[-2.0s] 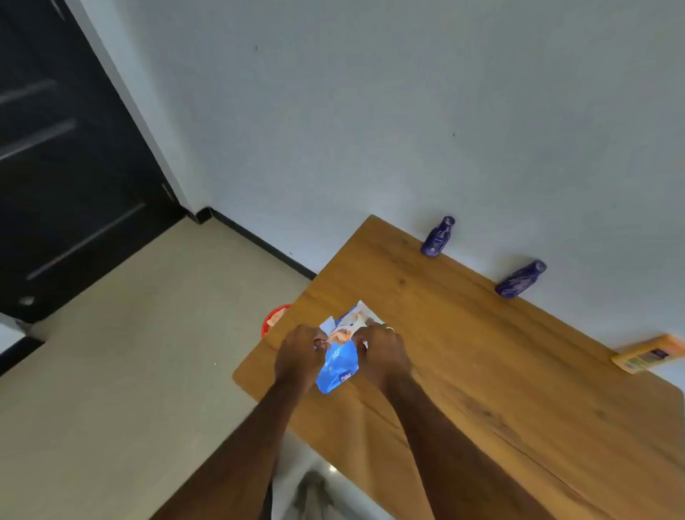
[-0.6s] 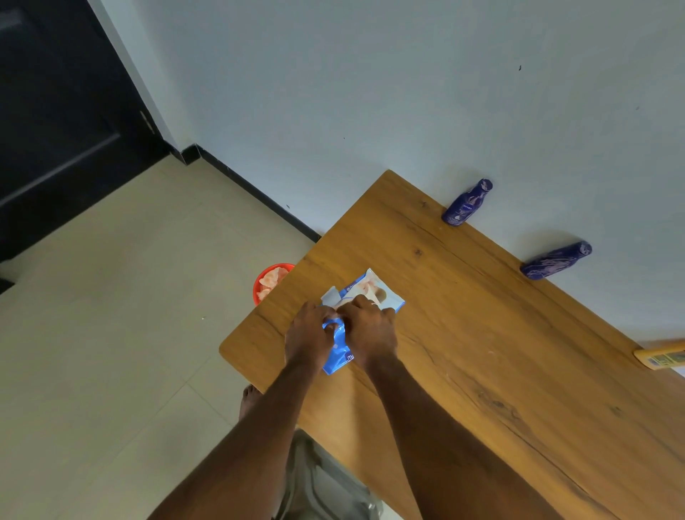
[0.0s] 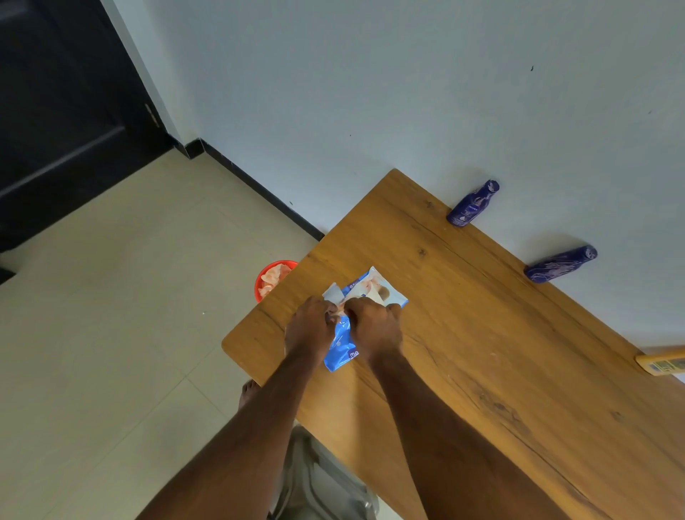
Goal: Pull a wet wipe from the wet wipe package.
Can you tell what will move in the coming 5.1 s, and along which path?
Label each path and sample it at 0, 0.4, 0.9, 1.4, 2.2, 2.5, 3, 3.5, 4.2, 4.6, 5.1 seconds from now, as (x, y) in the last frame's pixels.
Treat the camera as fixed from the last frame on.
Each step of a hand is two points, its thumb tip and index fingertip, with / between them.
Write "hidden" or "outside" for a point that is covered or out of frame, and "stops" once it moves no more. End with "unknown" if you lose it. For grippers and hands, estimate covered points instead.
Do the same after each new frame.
blue wet wipe package: (348, 317) (355, 315) (355, 318) (356, 318) (361, 317) (364, 319) (367, 335) (360, 340) (353, 332) (365, 335) (365, 335)
peach-white wet wipe: hidden (350, 308) (353, 309) (354, 312) (361, 313) (363, 309) (374, 313) (384, 311) (391, 306) (419, 297) (440, 289)
left hand: (336, 316)/(333, 307) (346, 314)/(341, 305) (353, 316)/(343, 310) (348, 316)/(345, 309) (359, 320)/(351, 310) (358, 315)/(357, 309) (363, 318)/(357, 304) (355, 321)/(355, 313) (350, 311)/(350, 301) (394, 285)/(393, 296) (430, 276)/(418, 251)
right hand: (359, 313)/(354, 318) (367, 315)/(361, 314) (368, 310)/(364, 308) (371, 313)/(360, 310) (370, 333)/(362, 304) (367, 309)/(361, 312) (391, 307)/(382, 310) (405, 302)/(398, 302) (390, 305)/(411, 287) (436, 296)/(423, 294) (457, 288)/(454, 279)

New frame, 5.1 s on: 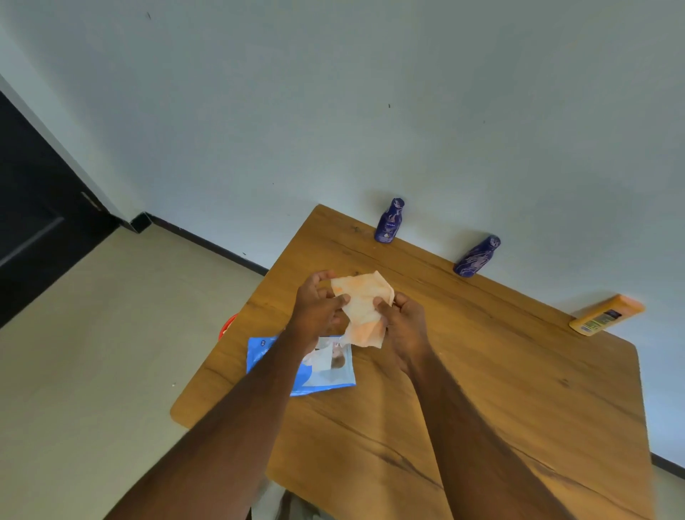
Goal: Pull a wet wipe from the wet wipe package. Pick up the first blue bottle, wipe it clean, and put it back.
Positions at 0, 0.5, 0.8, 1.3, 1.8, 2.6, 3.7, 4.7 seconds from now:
peach-white wet wipe: (363, 307) (409, 279) (411, 270) (420, 284) (441, 337) (456, 435) (474, 376) (467, 360)
dark blue lotion bottle: (390, 221) (390, 221) (390, 221) (393, 222) (415, 304) (410, 419) (430, 366) (440, 358)
left hand: (349, 297)/(336, 276) (382, 250)/(370, 233) (387, 232)/(373, 208) (400, 228)/(389, 215) (429, 301)/(419, 296) (435, 425)/(424, 406) (441, 361)/(442, 348) (450, 369)/(449, 340)
right hand: (377, 302)/(374, 294) (421, 267)/(425, 261) (422, 259)/(426, 255) (433, 279)/(433, 269) (449, 336)/(452, 323) (466, 435)/(458, 420) (486, 383)/(489, 374) (470, 381)/(475, 363)

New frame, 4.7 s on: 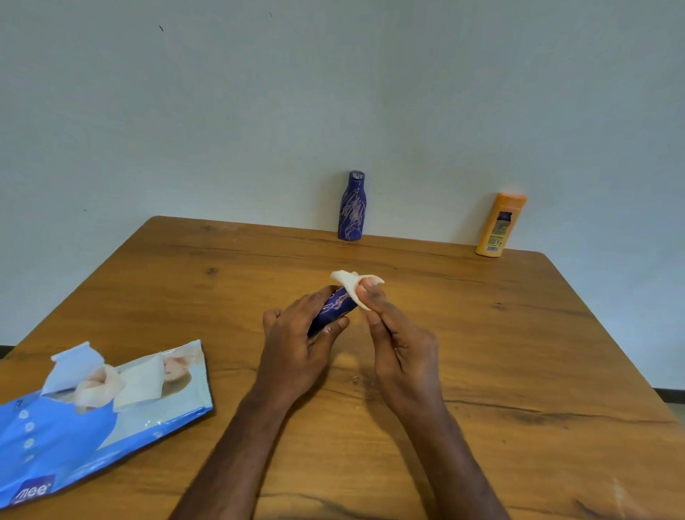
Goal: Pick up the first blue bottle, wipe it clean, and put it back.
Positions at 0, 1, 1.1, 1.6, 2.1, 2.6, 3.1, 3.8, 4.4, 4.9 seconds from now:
peach-white wet wipe: (356, 285) (387, 412) (354, 412) (336, 411) (321, 416) (347, 416) (413, 418) (366, 398) (428, 423) (394, 405)
dark blue lotion bottle: (331, 311) (342, 445) (339, 458) (332, 450) (318, 450) (329, 449) (335, 436) (333, 434) (336, 422) (351, 441)
left hand: (346, 318)/(335, 284) (360, 450)/(358, 407) (361, 458)/(360, 414) (358, 460)/(354, 414) (347, 460)/(343, 409) (351, 452)/(347, 404) (351, 448)/(351, 405) (347, 437)/(348, 393) (356, 432)/(342, 389) (373, 463)/(355, 393)
right hand: (373, 316)/(368, 283) (412, 416)/(375, 383) (388, 434)/(356, 395) (372, 429)/(346, 386) (361, 449)/(338, 397) (386, 445)/(360, 402) (450, 395)/(420, 381) (367, 428)/(356, 381) (458, 416)/(434, 395) (399, 424)/(375, 391)

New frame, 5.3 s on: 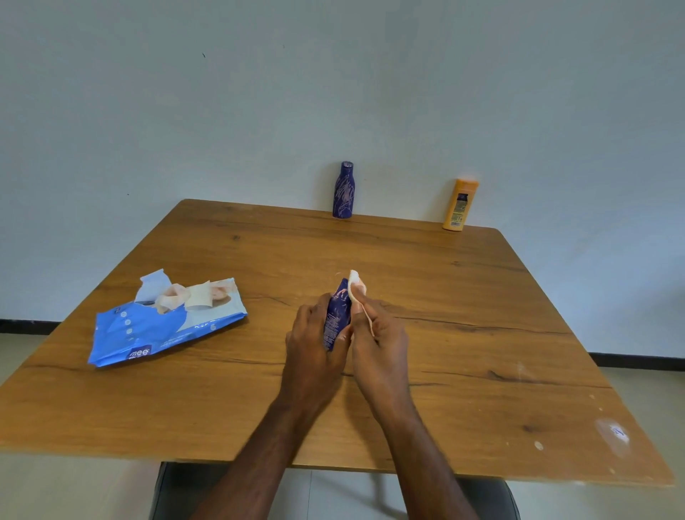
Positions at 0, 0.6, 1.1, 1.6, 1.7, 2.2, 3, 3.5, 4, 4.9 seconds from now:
peach-white wet wipe: (358, 289) (358, 290) (391, 300) (356, 285) (346, 286) (369, 312) (368, 315) (335, 293) (380, 301) (355, 298)
dark blue lotion bottle: (337, 316) (334, 316) (331, 314) (329, 317) (331, 331) (338, 315) (322, 321) (321, 321) (326, 320) (325, 310)
left hand: (351, 326)/(333, 293) (346, 324)/(327, 293) (346, 321)/(322, 291) (349, 325)/(325, 294) (357, 335)/(338, 299) (358, 328)/(327, 298) (318, 316)/(325, 302) (319, 315)/(332, 305) (326, 313)/(333, 301) (340, 324)/(323, 293)
right hand: (360, 308)/(353, 286) (356, 307)/(353, 282) (405, 300)/(391, 287) (345, 306)/(343, 280) (341, 299)/(331, 273) (376, 300)/(358, 289) (374, 306)/(373, 295) (334, 309)/(320, 291) (387, 294)/(377, 277) (372, 287)/(355, 271)

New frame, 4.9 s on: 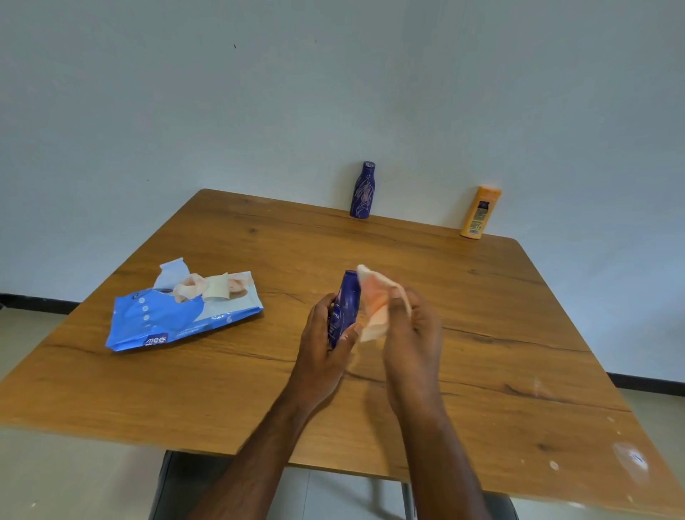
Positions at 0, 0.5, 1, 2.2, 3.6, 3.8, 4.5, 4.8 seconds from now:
peach-white wet wipe: (378, 301) (361, 296) (375, 296) (405, 299) (394, 308) (397, 315) (387, 323) (381, 317)
dark blue lotion bottle: (344, 311) (341, 313) (348, 313) (368, 326) (337, 320) (337, 322) (335, 325) (335, 327)
left hand: (359, 327)/(342, 293) (354, 327)/(339, 291) (362, 327)/(343, 292) (377, 346)/(366, 304) (352, 322)/(334, 294) (365, 334)/(335, 299) (344, 325)/(335, 304) (337, 320)/(328, 296)
right hand: (397, 291)/(380, 274) (355, 320)/(348, 288) (376, 306)/(368, 280) (405, 285)/(382, 289) (410, 298)/(399, 290) (412, 307)/(404, 301) (401, 325)/(398, 310) (394, 308)/(385, 297)

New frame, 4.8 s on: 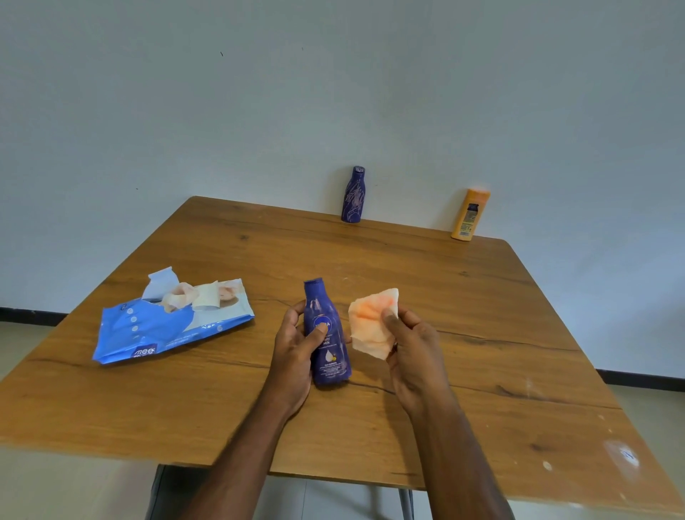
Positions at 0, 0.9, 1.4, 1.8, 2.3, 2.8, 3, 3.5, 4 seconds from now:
peach-white wet wipe: (372, 322) (350, 294) (351, 312) (360, 304) (336, 302) (399, 301) (354, 297) (331, 299) (355, 304)
dark blue lotion bottle: (326, 333) (333, 334) (332, 337) (337, 332) (324, 331) (334, 322) (332, 321) (359, 296) (332, 319)
left hand: (329, 326)/(319, 302) (344, 334)/(333, 299) (326, 326)/(336, 302) (351, 334)/(335, 302) (344, 331)/(339, 313) (358, 337)/(330, 300) (351, 335)/(330, 299) (353, 341)/(343, 317) (347, 332)/(330, 304)
right hand: (384, 313)/(375, 302) (352, 306)/(342, 293) (357, 311)/(340, 305) (363, 308)/(346, 304) (331, 319)/(328, 296) (412, 294)/(399, 285) (356, 313)/(345, 300) (326, 326)/(314, 312) (374, 305)/(357, 299)

